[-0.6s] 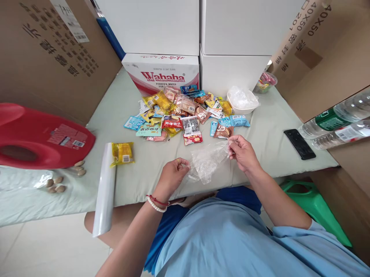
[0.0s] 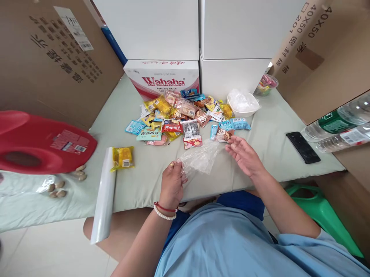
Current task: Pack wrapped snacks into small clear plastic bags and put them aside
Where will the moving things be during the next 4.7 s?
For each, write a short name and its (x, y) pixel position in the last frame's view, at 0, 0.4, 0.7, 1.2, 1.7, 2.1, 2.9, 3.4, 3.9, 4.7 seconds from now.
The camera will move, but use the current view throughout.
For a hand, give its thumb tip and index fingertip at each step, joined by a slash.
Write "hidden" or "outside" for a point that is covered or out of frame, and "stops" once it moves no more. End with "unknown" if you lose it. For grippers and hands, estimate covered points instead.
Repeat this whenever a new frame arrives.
clear plastic wrap sheet: (201, 160) (203, 163) (197, 165) (197, 166) (198, 168) (190, 169) (204, 168) (202, 169) (197, 174) (203, 182)
left hand: (183, 159)/(179, 168) (188, 160)/(181, 173) (169, 174)/(165, 172) (189, 177)/(198, 167) (178, 177)/(187, 174) (154, 188)/(165, 190) (181, 164)/(168, 160) (176, 163)/(169, 156) (178, 163)/(173, 155) (182, 160)/(178, 152)
right hand: (231, 145)/(231, 140) (216, 154)/(220, 158) (227, 153)/(231, 156) (214, 156)/(220, 158) (219, 151)/(226, 155) (217, 154)/(225, 156) (229, 168)/(234, 161) (226, 166)/(231, 160) (212, 160)/(207, 160) (194, 160)/(191, 160)

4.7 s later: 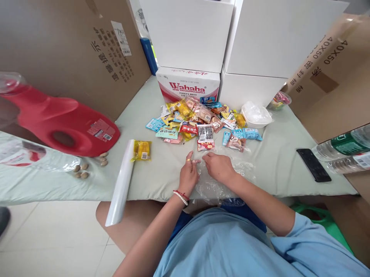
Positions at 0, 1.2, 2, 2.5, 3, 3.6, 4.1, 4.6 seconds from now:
clear plastic wrap sheet: (215, 183) (224, 167) (221, 163) (213, 177) (208, 178) stops
red snack packet: (206, 145) (206, 145) (206, 145) (206, 145) (206, 145) (206, 145) (217, 134) (224, 131)
black and silver snack packet: (205, 132) (205, 132) (205, 132) (205, 132) (210, 132) (214, 136) (217, 138) (220, 136)
left hand: (196, 160)/(193, 152) (197, 150)/(200, 153) (195, 158)/(192, 151) (198, 169)/(189, 155) (197, 179)/(190, 162) stops
right hand: (208, 161)/(204, 162) (190, 165)/(186, 153) (200, 182)/(196, 174) (220, 163)/(215, 160) (209, 133)/(210, 128) (209, 139)/(208, 136) (212, 133)/(212, 134) (225, 124)/(225, 128)

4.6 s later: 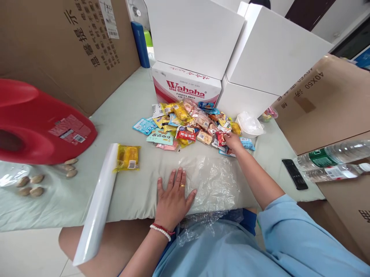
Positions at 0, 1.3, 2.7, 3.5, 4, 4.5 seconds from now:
red snack packet: (221, 139) (217, 174) (205, 181) (204, 181) (205, 183) (208, 183)
black and silver snack packet: (217, 144) (209, 174) (200, 183) (198, 183) (199, 185) (204, 176)
left hand: (193, 190)/(188, 171) (194, 183)/(187, 165) (192, 182)/(186, 165) (192, 182)/(185, 166) (185, 190)/(186, 172) (174, 219)/(179, 216)
right hand: (223, 132)/(222, 136) (216, 182)/(215, 165) (208, 191)/(205, 176) (207, 190)/(204, 175) (209, 193)/(205, 175) (234, 214)/(225, 209)

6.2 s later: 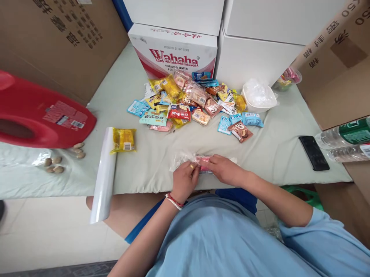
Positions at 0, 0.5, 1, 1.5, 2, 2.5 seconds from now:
clear plastic wrap sheet: (201, 162) (196, 167) (205, 164) (211, 159) (196, 158) (196, 161)
red snack packet: (203, 163) (202, 163) (200, 164) (198, 158) (192, 158) (196, 160)
left hand: (198, 166)/(199, 171) (181, 149)/(176, 146) (198, 165)/(196, 165) (207, 169)/(211, 164) (203, 174)/(209, 167) (198, 161)/(195, 158)
right hand: (210, 168)/(197, 164) (207, 174)/(195, 171) (207, 174)/(195, 172) (223, 157)/(222, 150) (200, 154)/(199, 154) (202, 156)/(200, 159)

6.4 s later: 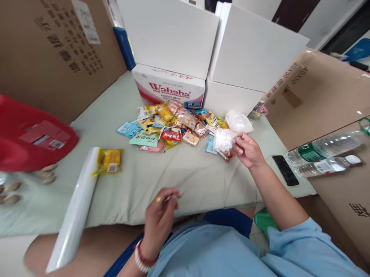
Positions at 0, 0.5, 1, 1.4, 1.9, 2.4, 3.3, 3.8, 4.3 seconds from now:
second clear plastic wrap sheet: (224, 140) (200, 181) (202, 185) (206, 185) (200, 187) (191, 187) (197, 181) (196, 177) (198, 175)
left hand: (175, 196)/(177, 192) (193, 186)/(193, 183) (197, 184)/(194, 184) (203, 186)/(200, 187) (187, 186)/(184, 189) (194, 195)/(187, 192) (164, 185)/(156, 189) (192, 203)/(195, 196) (186, 192)/(188, 193)
right hand: (234, 139)/(235, 139) (208, 176)/(208, 174) (207, 179)/(206, 179) (212, 179)/(210, 179) (217, 181)/(215, 177) (194, 193)/(192, 193) (224, 161)/(226, 164) (217, 160)/(222, 163) (220, 157)/(223, 160)

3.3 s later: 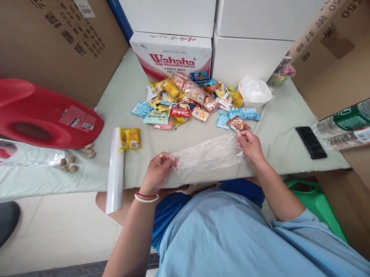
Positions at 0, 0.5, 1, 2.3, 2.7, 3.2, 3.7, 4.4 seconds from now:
second clear plastic wrap sheet: (208, 154) (208, 150) (209, 149) (202, 148) (204, 150) (204, 151) (198, 153) (203, 148)
left hand: (177, 157)/(171, 160) (205, 173)/(207, 167) (199, 164)/(200, 165) (200, 157)/(198, 161) (191, 149)/(189, 152) (200, 154)/(193, 155) (176, 145)/(170, 148) (185, 158)/(199, 144)
right hand: (236, 134)/(238, 138) (228, 133)/(234, 137) (232, 130)/(235, 134) (210, 158)/(214, 159) (209, 167)/(211, 166) (199, 159)/(201, 157) (214, 142)/(218, 145) (219, 134)/(222, 137)

